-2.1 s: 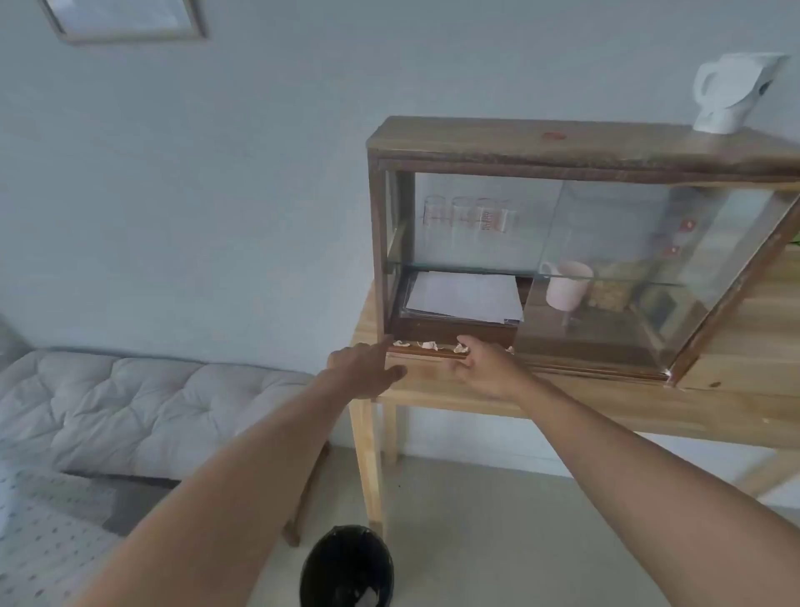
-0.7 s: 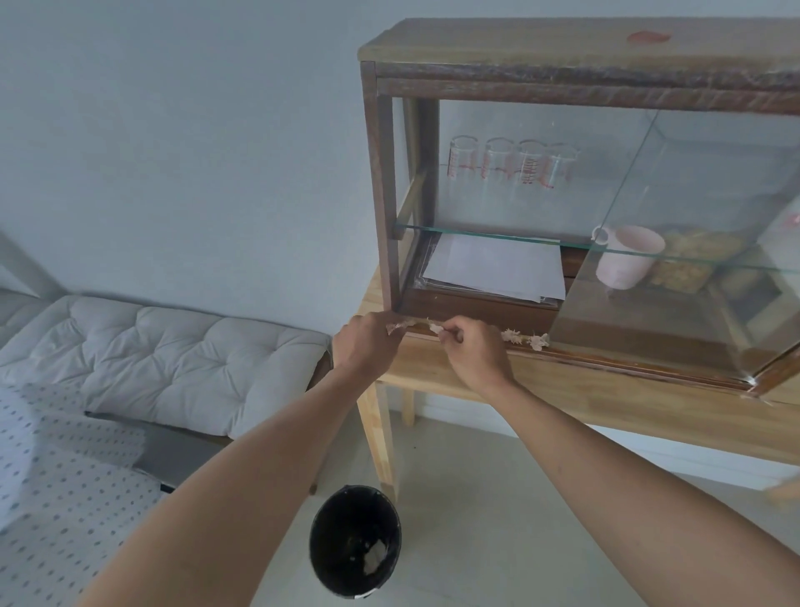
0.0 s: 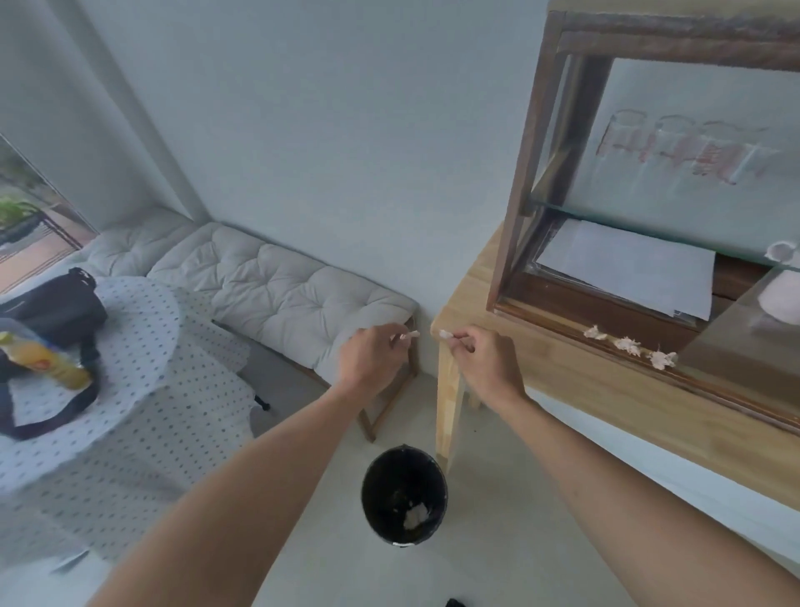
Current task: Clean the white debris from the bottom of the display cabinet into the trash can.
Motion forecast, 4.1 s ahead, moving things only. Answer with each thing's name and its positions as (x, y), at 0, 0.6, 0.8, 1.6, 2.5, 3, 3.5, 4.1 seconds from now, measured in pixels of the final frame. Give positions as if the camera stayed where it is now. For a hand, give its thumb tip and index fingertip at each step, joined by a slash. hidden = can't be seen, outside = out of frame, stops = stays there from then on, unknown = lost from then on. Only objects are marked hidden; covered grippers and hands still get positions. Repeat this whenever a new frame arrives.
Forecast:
white crumpled paper scrap: (410, 335) (362, 397) (362, 421) hidden hidden hidden hidden hidden
white crumpled paper scrap: (446, 334) (404, 405) (405, 427) hidden hidden hidden hidden hidden
left hand: (406, 332)/(410, 331) (358, 397)/(362, 398) (362, 417)/(364, 419) (363, 428)/(360, 417) (428, 334)/(418, 296) (521, 336)/(512, 294) (597, 348)/(595, 310) (596, 335)/(600, 327)
right hand: (449, 335)/(452, 339) (410, 408)/(411, 412) (412, 430)/(413, 436) (417, 440)/(426, 431) (464, 352)/(478, 333) (579, 352)/(594, 329) (633, 356)/(652, 336) (632, 349)/(629, 341)

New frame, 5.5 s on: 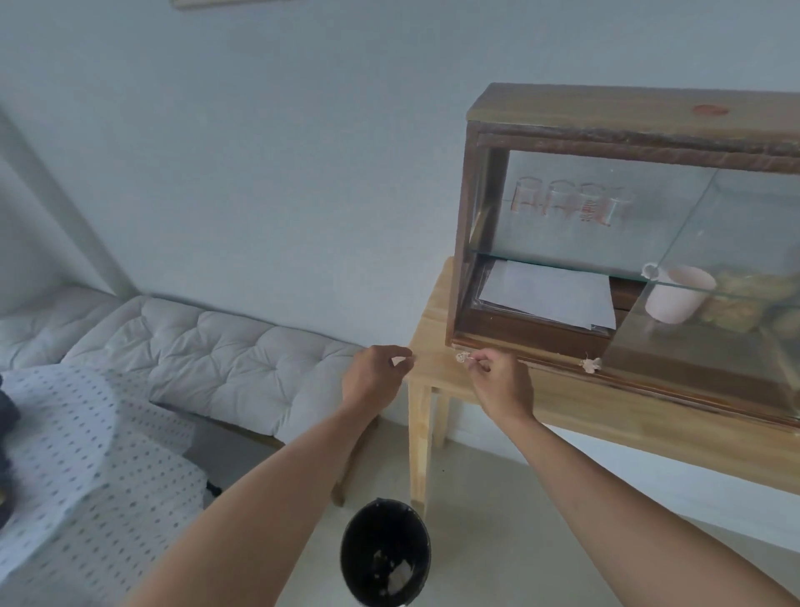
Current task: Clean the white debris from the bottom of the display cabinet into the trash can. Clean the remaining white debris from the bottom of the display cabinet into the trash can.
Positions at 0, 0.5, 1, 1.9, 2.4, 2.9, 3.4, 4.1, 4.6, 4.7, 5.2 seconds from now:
white crumpled paper scrap: (400, 360) (360, 402) (349, 462) hidden hidden hidden hidden hidden hidden hidden hidden
white crumpled paper scrap: (464, 358) (399, 394) (384, 450) hidden hidden hidden hidden hidden hidden hidden hidden
white crumpled paper scrap: (591, 365) (591, 365) (591, 365) (591, 365) (591, 365) (591, 365) (591, 365) (591, 365) (587, 362) (586, 362) (536, 366)
left hand: (411, 355)/(411, 351) (360, 395)/(360, 394) (347, 457)/(350, 456) (347, 492)/(346, 481) (347, 471)/(342, 462) (358, 392)/(347, 382) (431, 360)/(421, 337) (502, 368)/(490, 348) (487, 369)/(474, 352) (484, 368)/(472, 352) (466, 367)/(455, 352)
right hand: (469, 359)/(467, 363) (402, 393)/(404, 398) (388, 450)/(389, 453) (393, 483)/(396, 478) (399, 462)/(403, 454) (411, 392)/(415, 379) (487, 365)/(493, 353) (580, 367)/(586, 349) (602, 380)/(593, 374) (603, 379)/(595, 371) (543, 369)/(541, 371)

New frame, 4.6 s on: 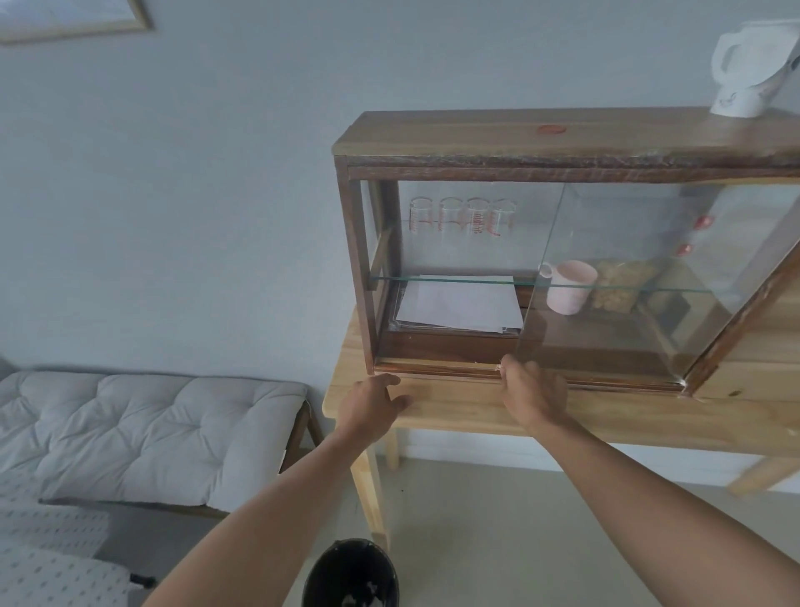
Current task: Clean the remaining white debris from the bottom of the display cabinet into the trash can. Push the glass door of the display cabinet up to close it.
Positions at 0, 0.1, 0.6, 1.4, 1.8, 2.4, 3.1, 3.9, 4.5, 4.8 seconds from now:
white crumpled paper scrap: (502, 367) (501, 367) (456, 379) (325, 430) (307, 509) hidden hidden hidden hidden hidden
left hand: (411, 391)/(397, 376) (408, 391)/(395, 377) (390, 395)/(378, 380) (282, 454)/(270, 444) (243, 504)/(231, 495) (243, 513)/(233, 506) (309, 413)/(299, 399) (393, 349)/(352, 296) (403, 345)/(355, 290) (403, 348)/(357, 290)
right hand: (518, 382)/(509, 377) (518, 380)/(511, 374) (462, 382)/(461, 384) (327, 427)/(331, 428) (307, 502)/(312, 506) (320, 515)/(324, 505) (374, 424)/(375, 421) (602, 334)/(631, 301) (630, 292)/(731, 253) (613, 293)/(711, 254)

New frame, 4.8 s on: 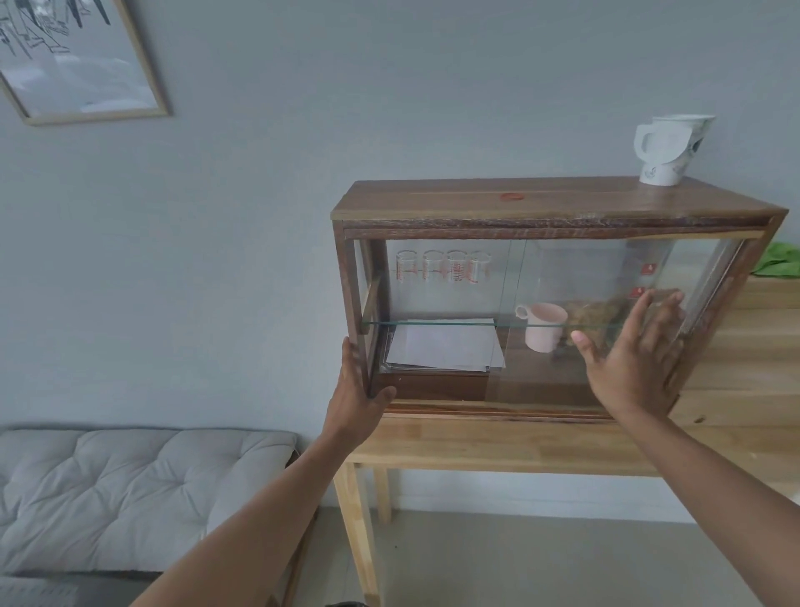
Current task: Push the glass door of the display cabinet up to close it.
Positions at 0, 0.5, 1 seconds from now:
sliding glass cabinet door: (596, 323) (511, 322) (451, 321)
right hand: (577, 331)/(653, 295) (507, 326)/(575, 295) (441, 329)/(501, 295)

